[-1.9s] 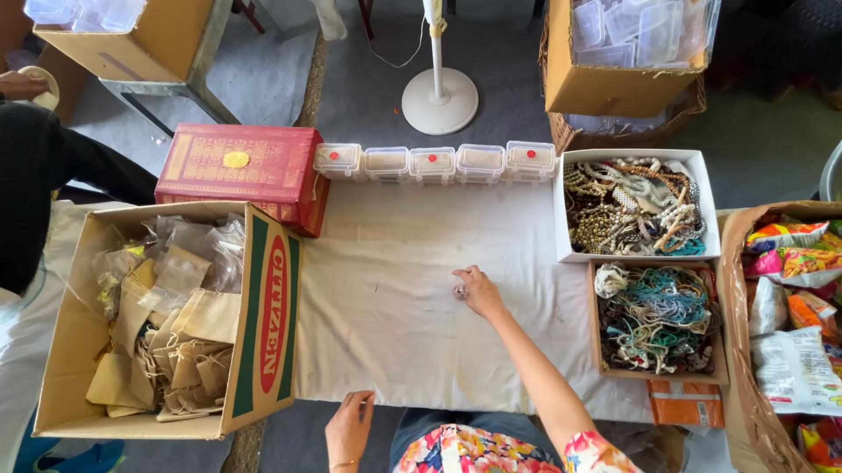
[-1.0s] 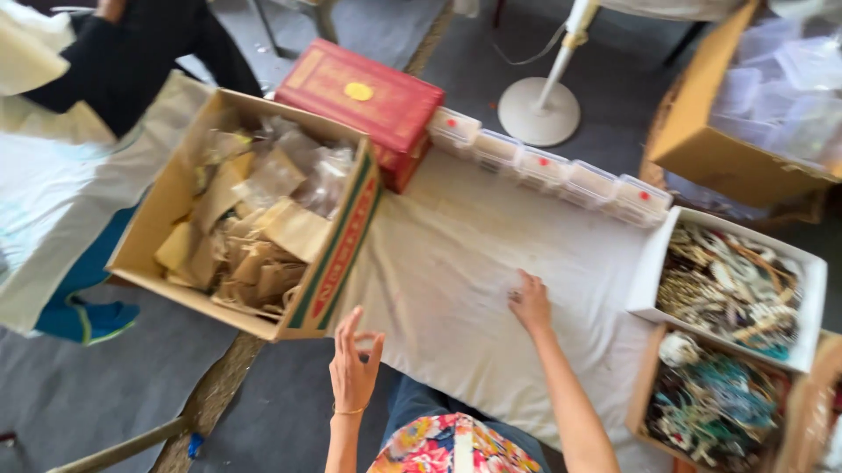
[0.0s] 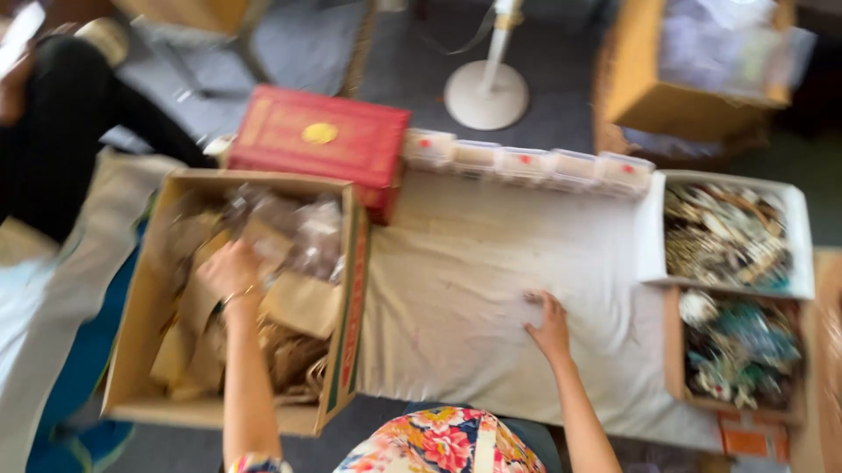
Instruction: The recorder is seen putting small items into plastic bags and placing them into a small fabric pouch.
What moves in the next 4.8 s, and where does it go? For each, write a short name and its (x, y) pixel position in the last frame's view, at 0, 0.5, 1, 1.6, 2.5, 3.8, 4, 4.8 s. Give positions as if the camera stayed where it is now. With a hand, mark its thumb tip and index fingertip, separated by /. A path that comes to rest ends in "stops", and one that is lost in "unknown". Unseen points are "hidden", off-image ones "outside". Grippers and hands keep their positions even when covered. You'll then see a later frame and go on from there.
small clear plastic bag: hidden (321, 257) (523, 308) (531, 299) (540, 310) (538, 319) (534, 321) (507, 307)
left hand: (252, 255)/(246, 257) (302, 259)/(295, 264) (535, 329)/(533, 327) (529, 304)/(520, 301) (538, 319)/(532, 305) (542, 348)/(540, 296) (538, 344)/(536, 301) (514, 324)/(503, 285)
right hand: (523, 324)/(545, 290) (511, 340)/(540, 298) (546, 312)/(522, 321) (529, 309)/(523, 306) (543, 321)/(547, 306) (537, 320)/(537, 320) (534, 320)/(536, 322) (529, 320)/(520, 302)

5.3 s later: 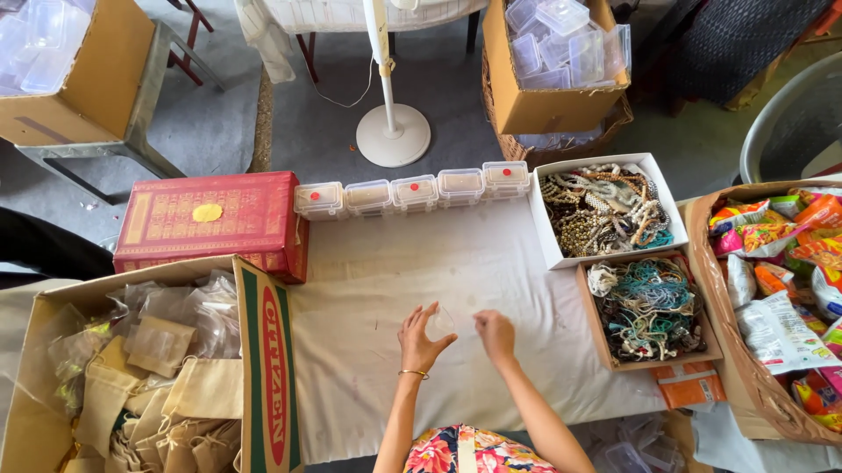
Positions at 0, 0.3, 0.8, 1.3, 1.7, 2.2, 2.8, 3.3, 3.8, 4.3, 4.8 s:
small beaded jewelry piece: hidden hidden (459, 314) (457, 320) (454, 320) (442, 322) (450, 323) (451, 315) (446, 318) hidden hidden
small clear plastic bag: (441, 322) (447, 323) (454, 316) (453, 320) (452, 317) (443, 317) (447, 314) (450, 305) (448, 308) (459, 308) (430, 305)
left hand: (455, 338)/(436, 303) (463, 343)/(445, 305) (463, 333)/(445, 302) (470, 335)/(450, 299) (469, 333)/(447, 298) (465, 329)/(434, 296) (468, 338)/(422, 297) (450, 319)/(448, 303) (450, 318)/(429, 292) (461, 337)/(424, 296) (448, 318)/(448, 311)
right hand: (477, 322)/(475, 318) (458, 312)/(456, 306) (458, 311)/(454, 298) (469, 315)/(459, 294) (463, 309)/(459, 293) (469, 305)/(468, 297) (454, 321)/(451, 313) (471, 306)/(467, 300) (471, 308)/(467, 302) (466, 313)/(464, 307) (458, 312)/(456, 298)

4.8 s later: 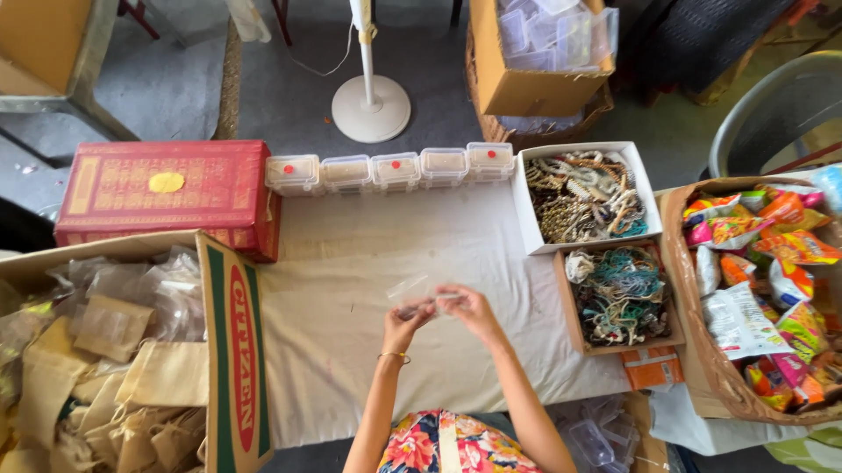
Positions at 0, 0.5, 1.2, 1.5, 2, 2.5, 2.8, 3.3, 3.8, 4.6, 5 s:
small clear plastic bag: (413, 294) (427, 281) (437, 300) (437, 300) (433, 301) (435, 299) (438, 299) (435, 304) (435, 302) (433, 292) (451, 303)
left hand: (431, 308)/(431, 300) (428, 294)/(430, 290) (447, 314)/(440, 294) (437, 310)/(425, 312) (430, 301)/(427, 295) (433, 306)/(425, 283) (426, 300)/(422, 289) (424, 300)/(428, 293) (422, 294)/(423, 288) (465, 337)/(421, 312) (458, 310)/(460, 282)
right hand: (442, 303)/(440, 288) (449, 292)/(447, 288) (456, 293)/(454, 290) (452, 291)/(450, 291) (450, 291)/(447, 290) (453, 286)/(449, 289) (454, 287)/(453, 287) (452, 294)/(447, 292) (449, 298)/(447, 298) (452, 286)/(449, 282) (461, 294)/(457, 292)

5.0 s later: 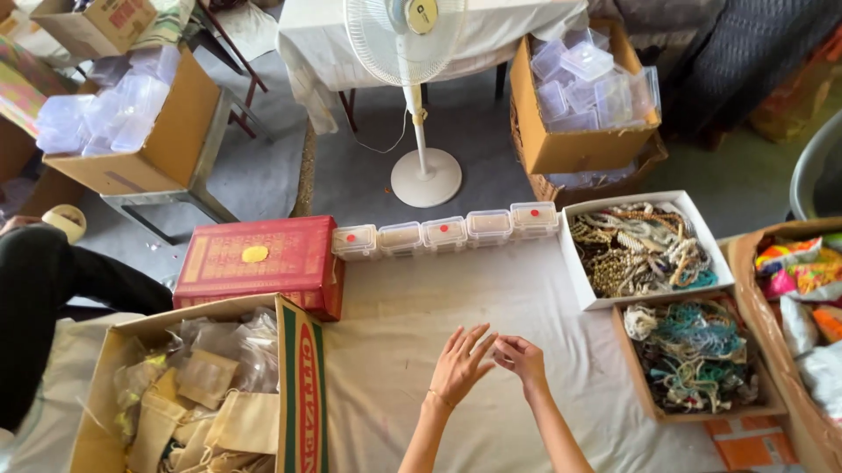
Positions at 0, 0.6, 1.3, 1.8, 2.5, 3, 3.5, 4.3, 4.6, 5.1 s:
small clear plastic bag: (492, 351) (474, 348) (468, 342) (464, 344) (469, 335) (471, 337) (468, 338) stops
white bead bundle: (641, 322) (641, 322) (641, 322) (641, 322) (641, 322) (641, 322) (641, 322) (505, 359) (521, 356) (526, 366)
left hand: (494, 360)/(493, 332) (472, 358)/(449, 314) (460, 347)/(453, 337) (459, 347)/(452, 342) (462, 361)/(465, 341) (481, 372)/(463, 341) (441, 402)/(422, 376) (440, 384)/(438, 371) (461, 354)/(462, 346) (466, 352)/(463, 335)
right hand: (501, 341)/(497, 339) (486, 343)/(482, 342) (478, 345)/(480, 339) (481, 345)/(482, 342) (477, 339)/(480, 335) (478, 337)/(479, 334) (523, 353)/(523, 349) (507, 370)/(507, 353) (530, 372)/(518, 357) (533, 378)/(522, 366)

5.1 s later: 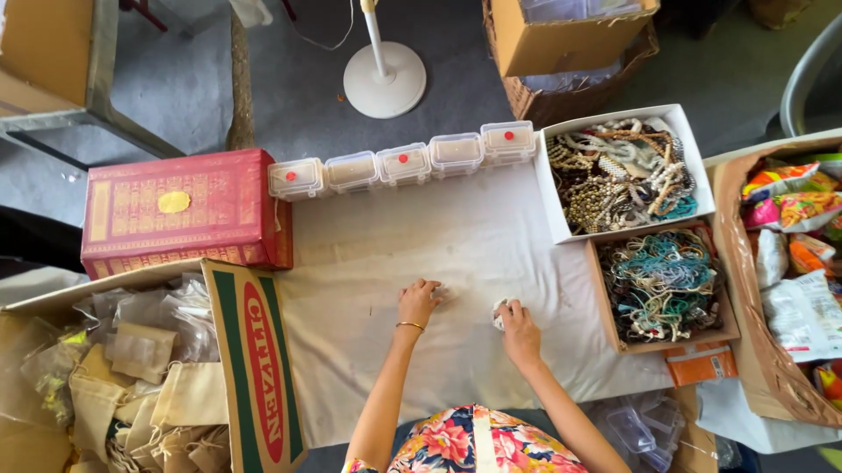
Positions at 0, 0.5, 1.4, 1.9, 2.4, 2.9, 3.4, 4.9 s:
small clear plastic bag: (439, 294) (442, 295) (390, 274) (394, 266) (392, 269) (401, 282) (398, 282) (376, 275)
left hand: (441, 300)/(437, 284) (441, 301)/(435, 293) (390, 278)/(386, 272) (426, 293)/(402, 264) (394, 272)/(384, 255) (404, 291)/(399, 274) (400, 287)/(398, 277) (380, 280)/(374, 268)

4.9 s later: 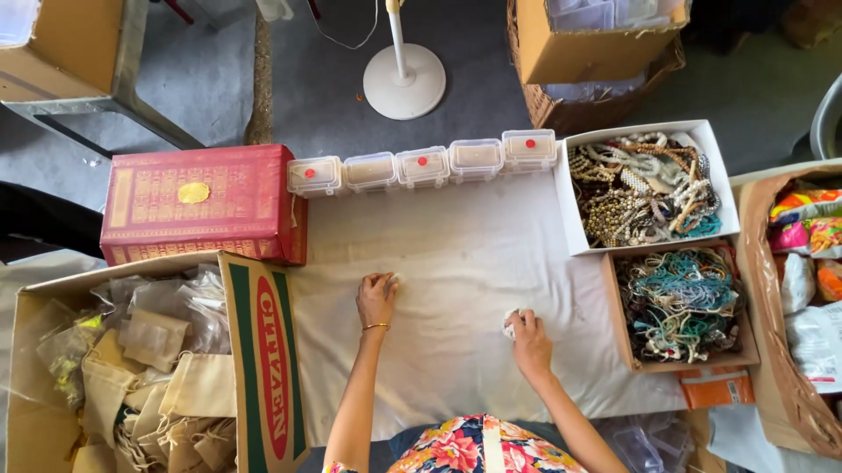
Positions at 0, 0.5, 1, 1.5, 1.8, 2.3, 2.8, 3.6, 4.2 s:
white bead bundle: (512, 323) (514, 323) (519, 320) (513, 322) (518, 319) (515, 306) (539, 285) (569, 298) (620, 247)
beige fabric drawstring pouch: (201, 385) (201, 385) (201, 385) (201, 385) (201, 385) (201, 385) (201, 385) (232, 341) (402, 335)
left hand: (397, 285)/(391, 273) (425, 296)/(402, 266) (427, 290)/(397, 259) (293, 405)/(249, 358) outside/(338, 461) outside (195, 368)/(190, 357) (221, 362)/(201, 359) (409, 337)/(392, 326)
right hand: (518, 338)/(509, 324) (523, 338)/(512, 324) (524, 330)/(515, 318) (518, 328)/(508, 319) (523, 326)/(512, 316) (522, 312)/(515, 293) (539, 287)/(542, 278) (563, 302)/(581, 287) (574, 260)/(605, 247)

